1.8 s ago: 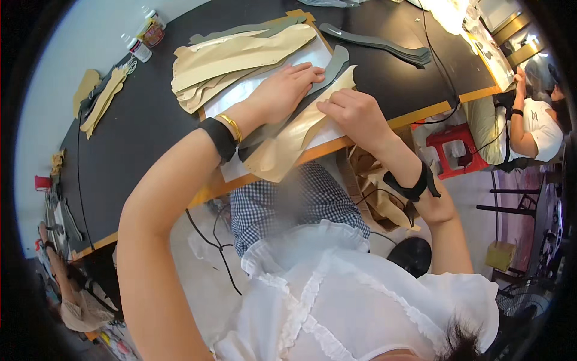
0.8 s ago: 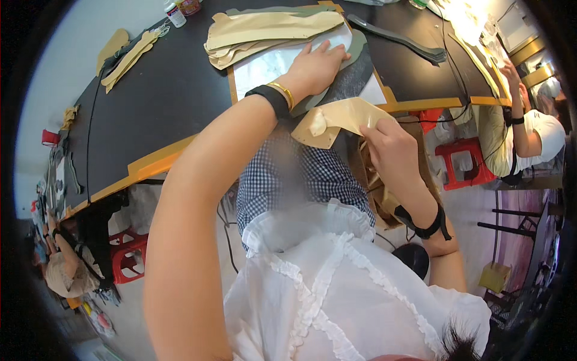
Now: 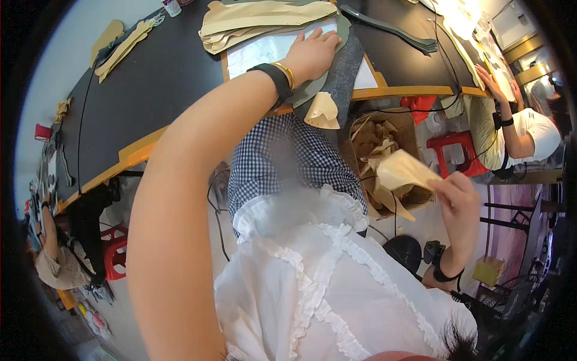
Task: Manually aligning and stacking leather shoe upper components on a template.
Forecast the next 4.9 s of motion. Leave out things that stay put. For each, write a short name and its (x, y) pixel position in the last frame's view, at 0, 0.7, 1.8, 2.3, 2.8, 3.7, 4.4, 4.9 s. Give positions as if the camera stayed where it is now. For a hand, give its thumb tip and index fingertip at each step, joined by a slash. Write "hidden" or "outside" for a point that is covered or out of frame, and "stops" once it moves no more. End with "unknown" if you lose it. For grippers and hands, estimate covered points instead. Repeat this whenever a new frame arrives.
olive and black mesh shoe panel: (337, 77) (339, 78) (321, 85) (313, 76) (313, 76) (313, 76) (309, 77) (304, 81)
tan backing paper: (404, 171) (317, 137) (415, 162) (389, 175) (390, 172) hidden hidden hidden
dark green strip with white logo: (392, 29) (392, 29) (392, 29) (392, 29) (402, 25) (356, 92) (348, 65) (340, 72)
left hand: (330, 50)/(336, 40) (329, 56)/(339, 42) (333, 64)/(353, 61) (347, 23)/(354, 19) (361, 19)/(367, 10) (297, 91)/(290, 77) (248, 90)/(245, 83) (251, 102)/(244, 89)
right hand: (434, 197)/(430, 182) (340, 129)/(334, 121) (431, 164)/(434, 163) (396, 175)/(397, 173) (386, 183)/(384, 178) (351, 77)/(337, 81) (305, 63)/(314, 74) (296, 69)/(308, 73)

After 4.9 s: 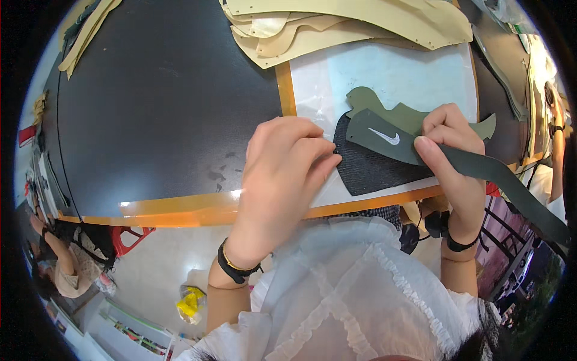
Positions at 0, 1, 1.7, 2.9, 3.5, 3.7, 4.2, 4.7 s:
dark green strip with white logo: (458, 161) (454, 159) (452, 156) (456, 137) (386, 115) (385, 116) (376, 120) (365, 123)
left hand: (329, 160)/(326, 148) (328, 160)/(336, 138) (327, 161)/(344, 127) (354, 161)/(367, 124) (291, 158)/(301, 119) (292, 156)/(295, 118) (278, 156)/(286, 120) unknown
right hand: (416, 142)/(425, 150) (404, 140)/(415, 146) (401, 140)/(413, 146) (395, 137)/(411, 136) (467, 138)/(463, 135) (468, 139)/(465, 133) (462, 142)/(469, 138) (461, 147)/(470, 146)

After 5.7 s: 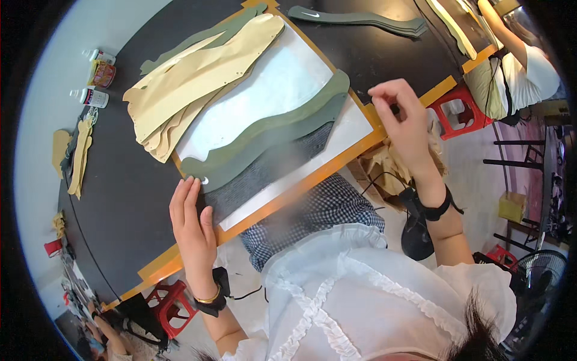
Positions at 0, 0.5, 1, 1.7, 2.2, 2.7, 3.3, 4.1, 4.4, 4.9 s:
olive and black mesh shoe panel: (269, 144) (269, 144) (269, 144) (270, 154) (255, 159) (261, 158) (258, 159) (261, 185) (119, 241) (97, 261)
dark green strip with white logo: (268, 140) (270, 144) (270, 144) (267, 153) (251, 157) (258, 152) (253, 158) (260, 180) (119, 239) (98, 261)
tan backing paper: (200, 74) (200, 74) (200, 74) (200, 74) (200, 74) (200, 74) (200, 74) (200, 74) (200, 74) (188, 93)
left hand: (203, 205)/(196, 181) (268, 177)/(256, 149) (267, 186)/(256, 153) (250, 192)/(240, 164) (311, 179)/(305, 145) (348, 182)/(333, 135) (297, 184)/(270, 153) (208, 211)/(193, 187) (91, 278)/(79, 266) (125, 237)/(116, 218)
right hand: (377, 98)/(374, 93) (287, 168)/(269, 150) (341, 135)/(322, 114) (360, 123)/(344, 112) (341, 126)/(350, 122) (343, 126)/(355, 121) (345, 106)/(345, 97) (304, 151)/(297, 142) (328, 67)/(321, 56) (250, 58)/(246, 58)

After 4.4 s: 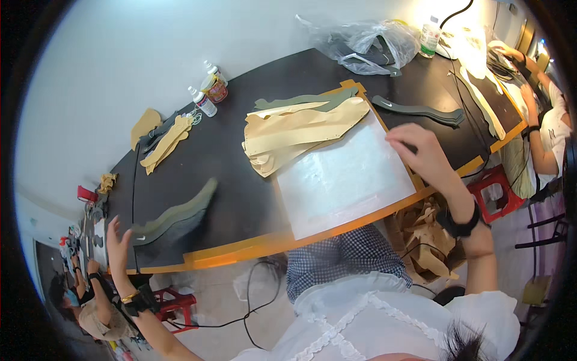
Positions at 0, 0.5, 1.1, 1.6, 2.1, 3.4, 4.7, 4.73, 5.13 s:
olive and black mesh shoe panel: (176, 223) (146, 225) (146, 225) (146, 225) (146, 225) hidden hidden hidden hidden
dark green strip with white logo: (176, 222) (147, 225) (147, 225) (147, 225) (147, 225) hidden hidden hidden hidden
olive and black mesh shoe panel: hidden (306, 123) (352, 176) (392, 148) (398, 165) (356, 172) stops
tan backing paper: (305, 129) (298, 137) (378, 180) (383, 182) (412, 217) (440, 238) stops
left hand: (130, 234)/(125, 218) (213, 211)/(212, 194) (383, 151)/(400, 140) (389, 152)/(400, 134) (390, 138)/(400, 127) (334, 59)/(342, 45) (190, 219)/(194, 174) (186, 223)/(191, 179) (294, 208)/(301, 194)
right hand: (393, 144)/(390, 136) (344, 127)/(342, 127) (404, 145)/(404, 142) (422, 159)/(421, 159) (429, 254)/(430, 252) (443, 247)/(450, 236) (432, 118)/(430, 106) (427, 115)/(426, 103) (424, 113)/(424, 103)

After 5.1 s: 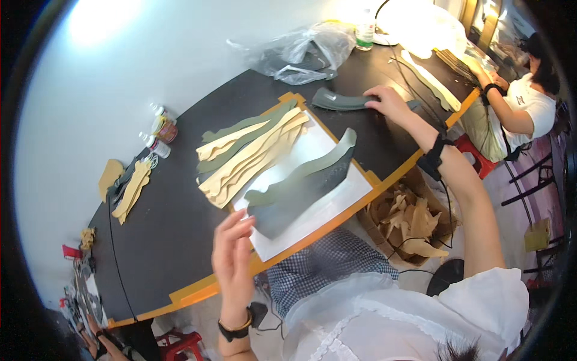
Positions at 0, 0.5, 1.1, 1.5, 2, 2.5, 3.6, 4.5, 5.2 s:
dark green strip with white logo: (365, 102) (384, 136) (354, 181) (324, 236) (311, 188) (310, 191) stops
left hand: (245, 238)/(250, 222) (277, 216)/(256, 194) (268, 235)/(254, 213) (290, 262)/(276, 247) (256, 239)/(246, 238) (267, 240)/(255, 237) (268, 240)/(262, 223) (282, 232)/(274, 217) (280, 241)/(272, 218)
right hand: (367, 105)/(365, 96) (372, 118)/(361, 105) (368, 159)/(370, 177) (318, 242)/(317, 232) (284, 206)/(297, 206) (285, 211)/(297, 211) (287, 213)/(298, 211) (286, 213)/(292, 207) (349, 165)/(359, 160)

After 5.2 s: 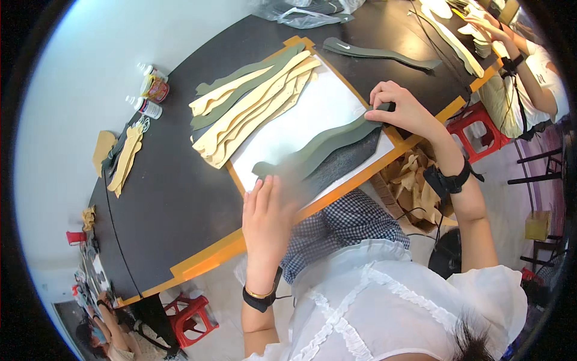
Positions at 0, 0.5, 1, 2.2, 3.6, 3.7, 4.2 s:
olive and black mesh shoe panel: (325, 158) (325, 158) (325, 158) (325, 158) (276, 181) (199, 207) (123, 266)
dark green strip with white logo: (323, 151) (325, 150) (325, 151) (323, 147) (274, 181) (198, 206) (125, 270)
left hand: (287, 203)/(278, 177) (282, 206)/(274, 180) (286, 207)/(274, 179) (325, 186)/(309, 160) (204, 195)/(197, 186) (141, 216)/(137, 208) (155, 231)/(151, 220)
right hand: (368, 120)/(379, 115) (370, 122)/(382, 117) (371, 126)/(382, 118) (329, 178)/(318, 155) (395, 107)/(385, 87) (394, 108)/(385, 91) (299, 54)/(303, 43)

